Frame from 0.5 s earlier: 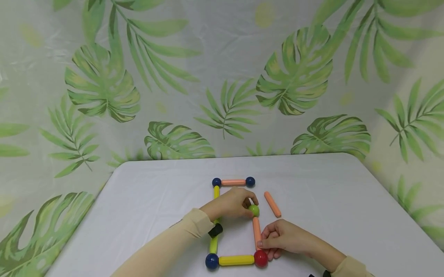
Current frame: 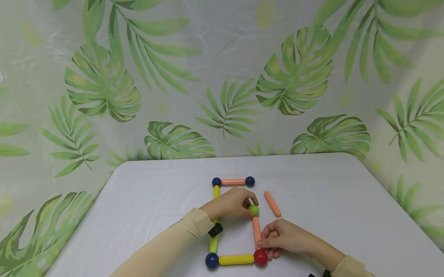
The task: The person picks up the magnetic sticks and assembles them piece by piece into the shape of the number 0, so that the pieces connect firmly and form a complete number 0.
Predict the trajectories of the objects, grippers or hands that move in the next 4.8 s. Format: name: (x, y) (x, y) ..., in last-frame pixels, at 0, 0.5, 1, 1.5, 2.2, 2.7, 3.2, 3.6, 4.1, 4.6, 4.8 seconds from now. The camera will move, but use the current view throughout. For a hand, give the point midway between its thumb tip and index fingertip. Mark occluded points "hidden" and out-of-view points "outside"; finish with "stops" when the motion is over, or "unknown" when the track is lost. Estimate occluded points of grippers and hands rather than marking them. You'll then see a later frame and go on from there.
salmon-pink magnetic stick: (273, 204) (273, 204) (273, 204) (273, 204) (273, 204) (273, 204) (273, 204) (267, 193) (257, 193) (255, 194) (254, 195)
left hand: (258, 211) (259, 211) (256, 205) (238, 180) (231, 182) stops
right hand: (261, 241) (261, 242) (263, 241) (277, 216) (281, 202) (277, 202) (275, 202) (270, 193) (260, 192) (257, 195) (257, 196)

